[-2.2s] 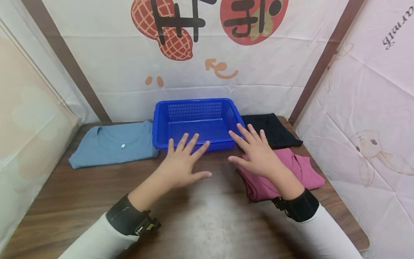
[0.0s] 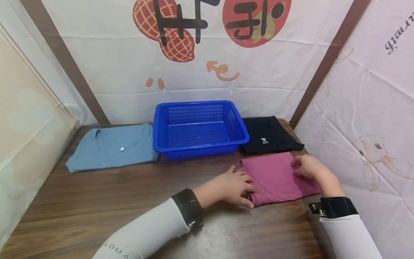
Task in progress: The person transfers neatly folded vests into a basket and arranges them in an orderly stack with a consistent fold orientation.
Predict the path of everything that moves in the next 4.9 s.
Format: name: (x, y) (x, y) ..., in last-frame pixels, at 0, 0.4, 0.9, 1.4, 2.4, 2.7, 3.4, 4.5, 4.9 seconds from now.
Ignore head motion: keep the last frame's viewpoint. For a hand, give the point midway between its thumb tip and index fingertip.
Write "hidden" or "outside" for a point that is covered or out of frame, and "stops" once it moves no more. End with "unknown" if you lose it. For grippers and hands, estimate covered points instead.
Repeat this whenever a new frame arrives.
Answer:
folded pink vest: (278, 178) (274, 177) (267, 177) (256, 178) (236, 179) (231, 180) (218, 182) (207, 180) (207, 180)
left hand: (247, 198) (242, 197) (233, 195) (221, 194) (200, 194) (194, 195) (181, 197) (170, 193) (170, 192)
right hand: (284, 169) (279, 170) (271, 170) (261, 171) (244, 171) (238, 171) (227, 172) (218, 170) (218, 169)

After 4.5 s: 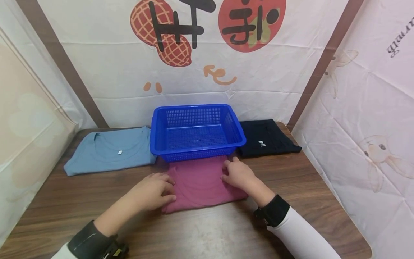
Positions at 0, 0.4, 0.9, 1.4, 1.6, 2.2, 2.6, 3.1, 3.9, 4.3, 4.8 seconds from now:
left hand: (166, 196) (166, 195) (154, 179) (159, 184) (162, 186) (166, 184) (165, 182) (164, 179) (163, 176) (162, 175) (159, 174)
right hand: (215, 173) (214, 172) (230, 158) (227, 174) (224, 177) (221, 178) (222, 177) (221, 175) (226, 172) (226, 171) (228, 168)

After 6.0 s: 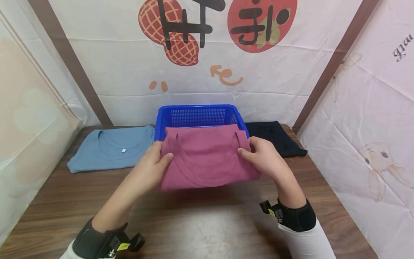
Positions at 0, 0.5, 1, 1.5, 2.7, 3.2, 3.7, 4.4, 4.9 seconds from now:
folded pink vest: (207, 157) (205, 147) (204, 138) (202, 134) (202, 123) (202, 123) (202, 124) (202, 126) (202, 128)
left hand: (162, 151) (162, 141) (162, 129) (163, 126) (163, 114) (163, 113) (164, 115) (164, 117) (166, 119)
right hand: (233, 150) (230, 140) (228, 131) (225, 126) (221, 116) (221, 117) (222, 117) (221, 119) (220, 122)

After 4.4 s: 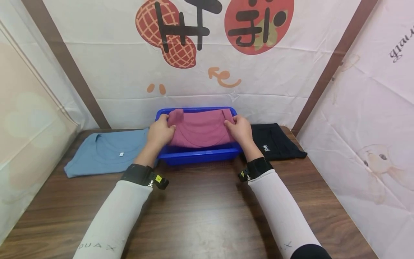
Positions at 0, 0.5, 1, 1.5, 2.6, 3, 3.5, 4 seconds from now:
folded pink vest: (201, 128) (200, 130) (200, 133) (199, 133) (200, 135) stops
right hand: (220, 121) (218, 124) (217, 127) (215, 126) (215, 130) stops

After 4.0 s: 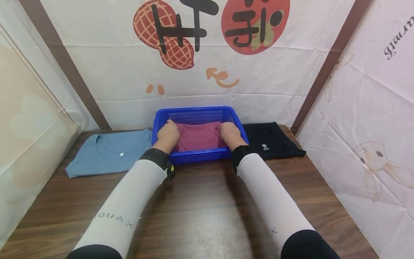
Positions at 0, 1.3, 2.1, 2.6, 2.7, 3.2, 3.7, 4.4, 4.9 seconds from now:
left hand: (162, 125) (165, 128) (167, 127) (172, 132) (171, 133) (175, 132) (177, 141) (173, 157) (187, 172)
right hand: (213, 133) (211, 133) (211, 136) (210, 130) (209, 129) (206, 128) (206, 133) (209, 149) (213, 159)

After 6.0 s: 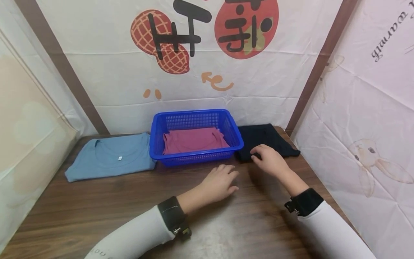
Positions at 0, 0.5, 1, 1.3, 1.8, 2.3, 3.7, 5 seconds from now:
folded black vest: (264, 140) (264, 140) (262, 142) (262, 142) (263, 143) (261, 147) (260, 160) (260, 167)
left hand: (230, 180) (245, 170) (246, 163) (244, 161) (242, 163) (240, 168) (237, 179) (237, 189)
right hand: (242, 155) (259, 147) (263, 149) (262, 150) (263, 151) (264, 155) (267, 170) (268, 180)

